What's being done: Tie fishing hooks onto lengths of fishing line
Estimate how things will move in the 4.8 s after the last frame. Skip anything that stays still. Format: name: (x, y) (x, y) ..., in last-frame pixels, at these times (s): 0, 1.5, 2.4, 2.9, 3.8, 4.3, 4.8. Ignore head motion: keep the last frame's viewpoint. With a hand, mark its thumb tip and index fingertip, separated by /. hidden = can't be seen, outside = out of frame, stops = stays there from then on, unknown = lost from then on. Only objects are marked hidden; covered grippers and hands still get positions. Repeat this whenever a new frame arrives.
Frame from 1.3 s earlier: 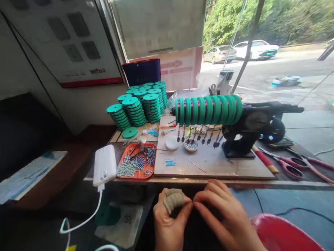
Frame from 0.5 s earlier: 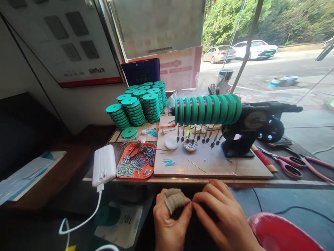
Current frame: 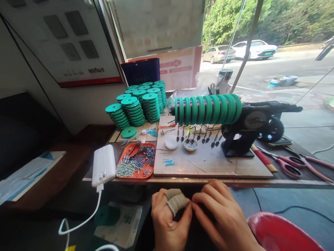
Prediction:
left hand: (188, 200)/(191, 204) (187, 201)/(190, 207) (187, 200)/(189, 208) (186, 200)/(190, 208) (186, 199)/(190, 202) (187, 198)/(190, 201) (189, 201)/(192, 195)
right hand: (198, 202)/(194, 209) (198, 202)/(194, 209) (197, 202)/(194, 209) (197, 202)/(194, 209) (198, 198)/(192, 206) (198, 194)/(191, 197) (201, 194)/(196, 201)

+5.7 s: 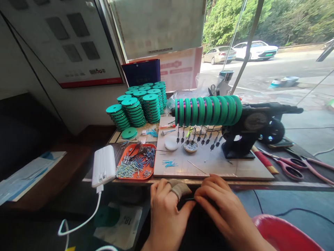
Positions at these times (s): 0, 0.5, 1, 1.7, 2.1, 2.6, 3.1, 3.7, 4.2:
thin fishing line: (189, 199) (179, 199) (173, 191) (178, 195) (178, 198) (179, 195) hidden hidden hidden
small blue sleeve tube: (192, 199) (181, 200) (178, 192) (183, 196) (182, 201) (180, 196) hidden hidden hidden
small metal fishing hook: hidden hidden hidden (170, 191) (174, 195) (179, 195) (179, 193) hidden hidden
left hand: (189, 201)/(190, 196) (176, 199)/(177, 204) (150, 172)/(149, 175) (169, 189)/(163, 190) (173, 193)/(164, 186) (176, 197)/(171, 191) (176, 195)/(175, 186) (171, 203)/(173, 190) (167, 199)/(169, 178)
right hand: (199, 195)/(197, 204) (189, 199)/(186, 205) (185, 193)/(183, 197) (190, 200)/(188, 201) (190, 204)/(187, 207) (186, 198)/(183, 202) (184, 192)/(182, 198) (179, 174)/(178, 180) (175, 175)/(175, 182)

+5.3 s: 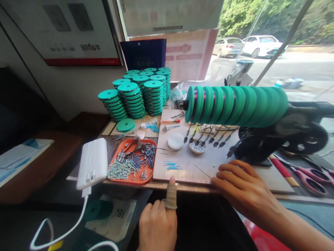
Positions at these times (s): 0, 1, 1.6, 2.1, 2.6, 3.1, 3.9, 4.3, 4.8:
thin fishing line: (194, 181) (195, 180) (194, 179) (194, 179) (226, 190) (227, 186) (224, 186) (229, 191) (232, 194)
left hand: (164, 207)/(175, 180) (162, 204)/(178, 178) (163, 204)/(178, 178) (164, 203)/(178, 178) (215, 206)/(216, 205) (224, 185)/(221, 182) (225, 189)/(220, 185) (230, 192)/(214, 169) (233, 194)/(237, 210)
right hand: (219, 181)/(212, 184) (228, 185)/(217, 182) (227, 185)/(217, 185) (227, 184)/(217, 185) (234, 183)/(232, 189) (234, 188)/(228, 195) (228, 188)/(228, 197) (231, 190)/(231, 197) (237, 190)/(236, 200)

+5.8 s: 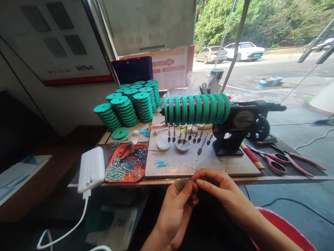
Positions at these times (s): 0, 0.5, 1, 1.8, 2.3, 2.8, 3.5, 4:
thin fishing line: (193, 179) (190, 179) (192, 182) (195, 187) (203, 192) (195, 190) (198, 181) (201, 180)
small metal fishing hook: (191, 179) (189, 180) (192, 184) (194, 189) (194, 189) (193, 189) hidden hidden
left hand: (194, 181)/(199, 184) (196, 182)/(199, 188) (198, 186)/(202, 191) (195, 191)/(198, 194) (205, 198)/(205, 197) (195, 191)/(195, 191) (200, 184)/(202, 185) (202, 185)/(205, 185)
right hand: (195, 181)/(192, 181) (191, 180)/(192, 185) (194, 183)/(196, 188) (222, 181)/(219, 177) (239, 226)/(236, 225) (210, 220)/(203, 206) (209, 185)/(205, 179) (211, 182)/(210, 177)

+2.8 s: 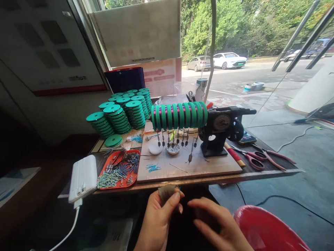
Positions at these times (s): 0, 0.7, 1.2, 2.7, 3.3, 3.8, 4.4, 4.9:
thin fishing line: (182, 190) (184, 182) (187, 181) (182, 176) (192, 184) (201, 188) (194, 184) (189, 181)
small metal fishing hook: (180, 190) hidden hidden hidden hidden (201, 194) hidden hidden
left hand: (181, 192)/(182, 192) (184, 185)/(187, 185) (188, 185)/(191, 186) (183, 181)/(189, 183) (191, 190)/(195, 194) (203, 193)/(201, 194) (198, 193)/(199, 192) (192, 186)/(194, 190)
right hand: (197, 219)/(190, 206) (193, 184)/(189, 179) (195, 182)/(194, 177) (184, 169)/(184, 174) (191, 173)/(183, 167) (200, 197)/(200, 203) (190, 184)/(192, 190) (191, 173)/(190, 180)

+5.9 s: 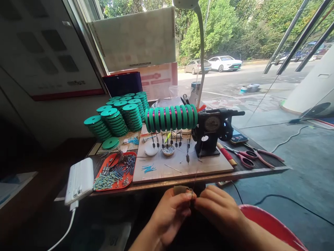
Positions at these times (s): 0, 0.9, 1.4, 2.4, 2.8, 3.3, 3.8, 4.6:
thin fishing line: (195, 186) (178, 186) (184, 192) (174, 193) (171, 182) (182, 186) (187, 189) (192, 186)
small metal fishing hook: (192, 192) (186, 193) (184, 194) hidden hidden (181, 189) (182, 188) (190, 194)
left hand: (195, 196)/(195, 196) (178, 189)/(180, 189) (185, 194)/(183, 193) (177, 192)/(179, 193) (174, 186)/(173, 186) (179, 192)/(180, 190) (181, 193)/(179, 192) (191, 198)/(189, 195)
right hand: (198, 203)/(192, 207) (173, 178)/(169, 177) (190, 218)/(188, 229) (174, 210)/(176, 224) (167, 175)/(165, 175) (188, 210)/(181, 208) (193, 199)/(192, 202) (186, 196)/(189, 202)

